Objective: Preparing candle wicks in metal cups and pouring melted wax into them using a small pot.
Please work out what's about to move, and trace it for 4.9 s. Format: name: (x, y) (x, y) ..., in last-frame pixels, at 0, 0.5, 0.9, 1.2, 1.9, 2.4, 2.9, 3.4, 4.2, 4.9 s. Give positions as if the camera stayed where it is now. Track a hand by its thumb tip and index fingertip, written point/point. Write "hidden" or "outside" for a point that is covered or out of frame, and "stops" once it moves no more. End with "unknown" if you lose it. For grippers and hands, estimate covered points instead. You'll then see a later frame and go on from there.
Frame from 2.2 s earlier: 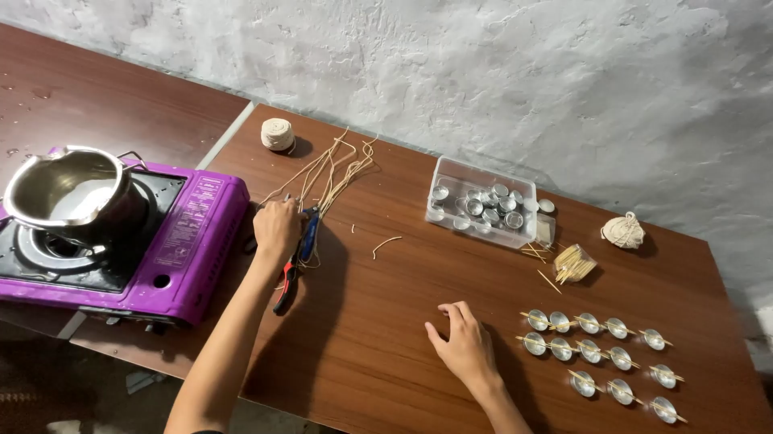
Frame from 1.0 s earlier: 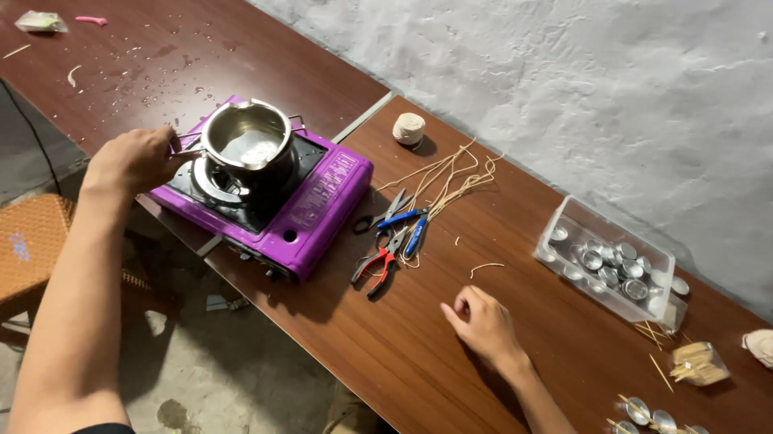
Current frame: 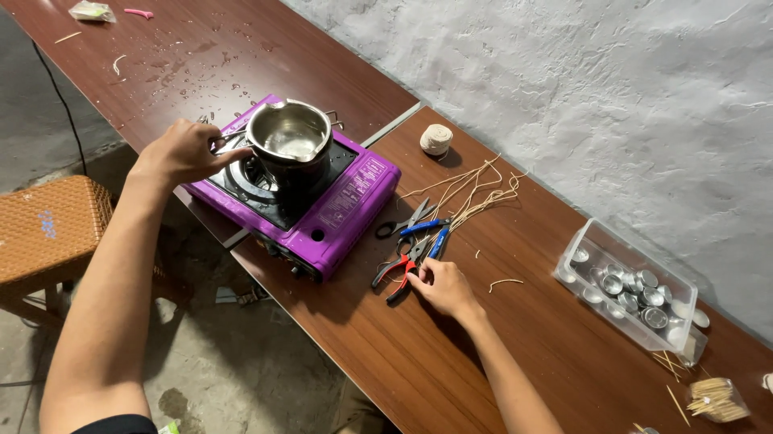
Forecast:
small steel pouring pot with wire handle: (290, 133) (290, 110) (346, 119) (410, 171) (500, 315) (493, 312) (494, 316) (492, 315) (500, 321) (550, 351)
left hand: (250, 153)/(210, 167) (248, 133)/(212, 143) (290, 139)/(258, 142) (353, 198)/(327, 186) (458, 326)/(437, 307) (455, 330)/(433, 313) (452, 339)/(434, 322) (416, 248)/(413, 230) (475, 347)/(465, 363) (535, 377)/(529, 405)
right hand: (410, 276)/(426, 284) (409, 275)/(425, 284) (404, 275)/(411, 246) (431, 299)/(441, 273) (542, 359)/(544, 351) (547, 367)/(547, 357) (553, 348)/(552, 343) (550, 354)/(549, 349) (509, 380)/(495, 373) (547, 387)/(529, 396)

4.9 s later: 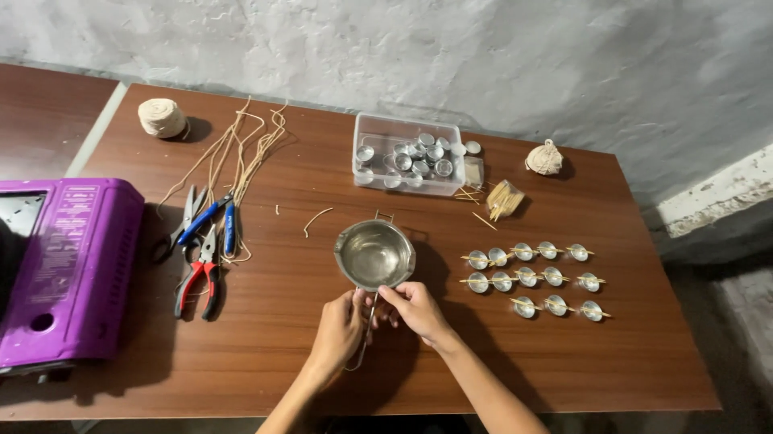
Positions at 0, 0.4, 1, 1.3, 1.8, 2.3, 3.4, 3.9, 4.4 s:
small steel pouring pot with wire handle: (374, 254) (401, 261) stops
metal tealight cup with wick and toothpicks: (477, 259) (477, 259) (480, 257) (477, 258) (471, 255) (476, 239) (309, 260) stops
left hand: (361, 289)/(370, 314) (391, 295)/(399, 316) (370, 306)/(363, 310) (316, 232)/(298, 223) (210, 196)/(196, 200) (267, 240)/(257, 240) (304, 296)/(280, 235) (318, 293)/(295, 236) (320, 285)/(304, 244)
right hand: (378, 288)/(371, 304) (450, 288)/(446, 290) (475, 268)/(481, 250) (471, 269)/(478, 251) (465, 269)/(474, 253) (471, 257)/(477, 236) (328, 268)/(303, 254) (391, 281)/(383, 275) (408, 319)/(390, 323)

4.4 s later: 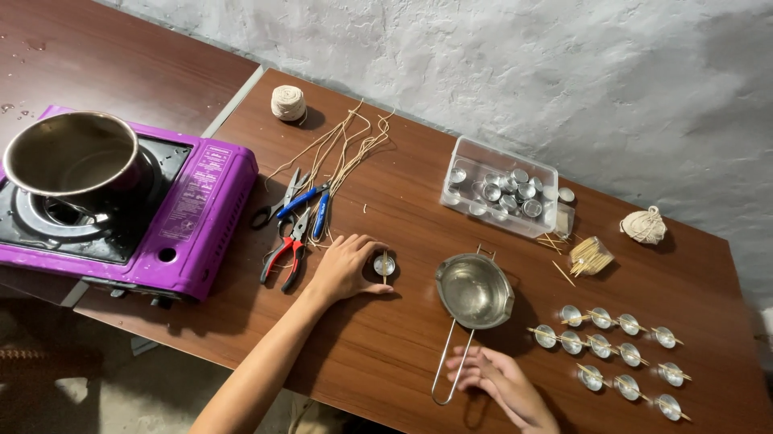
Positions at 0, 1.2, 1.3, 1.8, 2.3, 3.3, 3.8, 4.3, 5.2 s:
small steel pouring pot with wire handle: (475, 291) (444, 267) (443, 265) (440, 259) (438, 259) (435, 258) (437, 260) (446, 260) (549, 329)
left hand: (394, 293)/(389, 250) (390, 301)/(382, 253) (390, 302)/(381, 254) (390, 302)/(381, 254) (390, 301)/(380, 255) (390, 301)/(383, 254) (390, 302)/(381, 254) (388, 302)/(384, 253) (446, 297)/(441, 272)
right hand: (474, 354)/(451, 352) (429, 313)/(438, 322) (427, 311)/(437, 320) (425, 308)/(436, 316) (423, 309)/(433, 316) (421, 310)/(431, 317) (424, 309)/(435, 315) (434, 305)/(443, 313) (542, 391)/(556, 404)

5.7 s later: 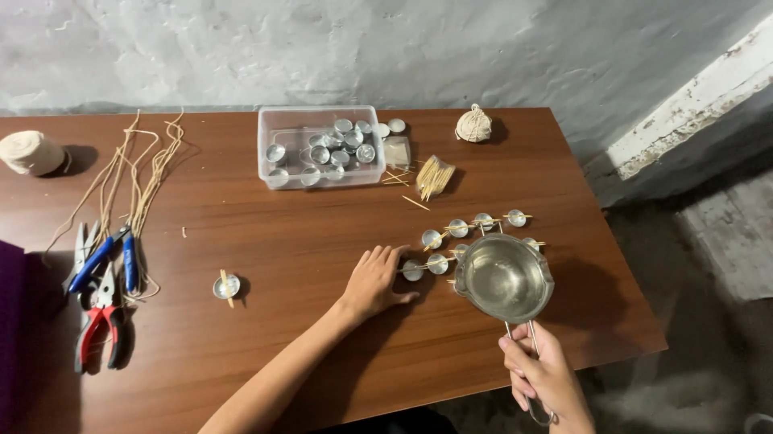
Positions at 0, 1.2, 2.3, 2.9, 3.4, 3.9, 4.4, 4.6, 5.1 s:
small steel pouring pot with wire handle: (504, 278) (466, 220) (452, 216) (454, 216) (455, 216) (455, 217) (468, 220) (482, 218) (479, 216)
metal tealight cup with wick and toothpicks: (431, 239) (407, 240) (400, 234) (399, 234) (400, 231) (409, 230) (400, 233) stops
left hand: (416, 297)/(409, 249) (406, 254)/(400, 216) (404, 249)/(391, 217) (407, 255)/(390, 214) (417, 230)/(406, 218) (419, 232)/(410, 231) (183, 205)/(189, 198) (171, 219)/(143, 225) (401, 257)/(382, 212)
right hand: (501, 339)/(515, 347) (465, 270)/(467, 270) (454, 266)/(458, 265) (455, 263)/(459, 263) (455, 263)/(461, 263) (454, 264)/(459, 264) (469, 267)/(472, 267) (481, 266)/(492, 272) (480, 264)/(483, 264)

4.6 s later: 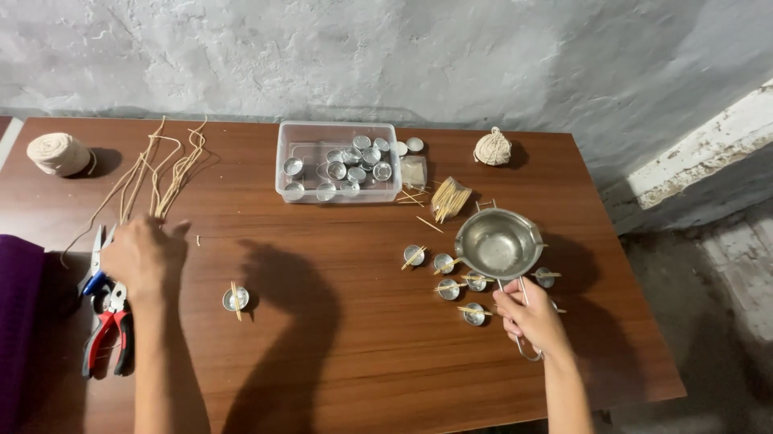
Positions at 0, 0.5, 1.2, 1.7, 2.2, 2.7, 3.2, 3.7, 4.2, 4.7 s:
small steel pouring pot with wire handle: (499, 244) (496, 242) (466, 232) (463, 233) (481, 235) (487, 237) (495, 239) (498, 242) (505, 244) (518, 264)
left hand: (189, 226)/(161, 230) (413, 277)/(397, 230) (418, 278)/(407, 233) (414, 269)/(408, 229) (410, 267)/(406, 227) (410, 271)/(405, 226) (405, 272)/(396, 227) stops
right hand: (496, 293)/(506, 300) (494, 290)/(497, 290) (468, 282)/(473, 280) (465, 283)/(469, 281) (483, 284)/(487, 284) (486, 288)/(491, 287) (493, 292)/(498, 291) (496, 295)/(501, 293) (503, 294)/(508, 294) (516, 318)/(520, 318)

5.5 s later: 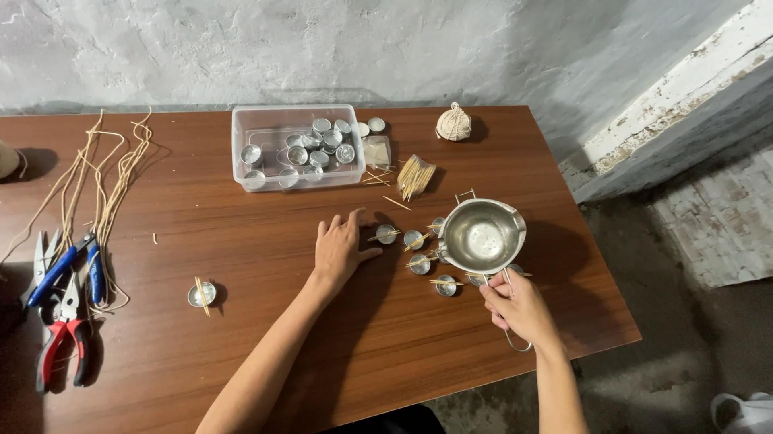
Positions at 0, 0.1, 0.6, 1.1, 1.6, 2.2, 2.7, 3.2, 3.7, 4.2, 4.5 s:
small steel pouring pot with wire handle: (482, 236) (482, 236) (494, 245) (511, 265) (513, 270) (513, 269) (512, 260) (502, 248) (477, 234) (469, 219) (507, 232)
left hand: (377, 254)/(362, 211) (377, 254)/(362, 212) (378, 255)/(362, 211) (381, 251)/(364, 217) (380, 251)/(364, 216) (382, 252)/(363, 217) (372, 269)/(341, 236) (371, 270)/(347, 266) (354, 268)/(345, 257) (353, 282)/(347, 269) (354, 274)/(340, 270)
right hand: (484, 290)/(488, 289) (484, 289)/(487, 288) (495, 298)/(498, 297) (507, 317)/(519, 327) (509, 321)/(521, 331) (506, 321)/(519, 330) (510, 311)/(519, 320) (500, 295)/(511, 299) (472, 284)/(481, 293) (464, 273)/(474, 280) (500, 283)/(509, 292)

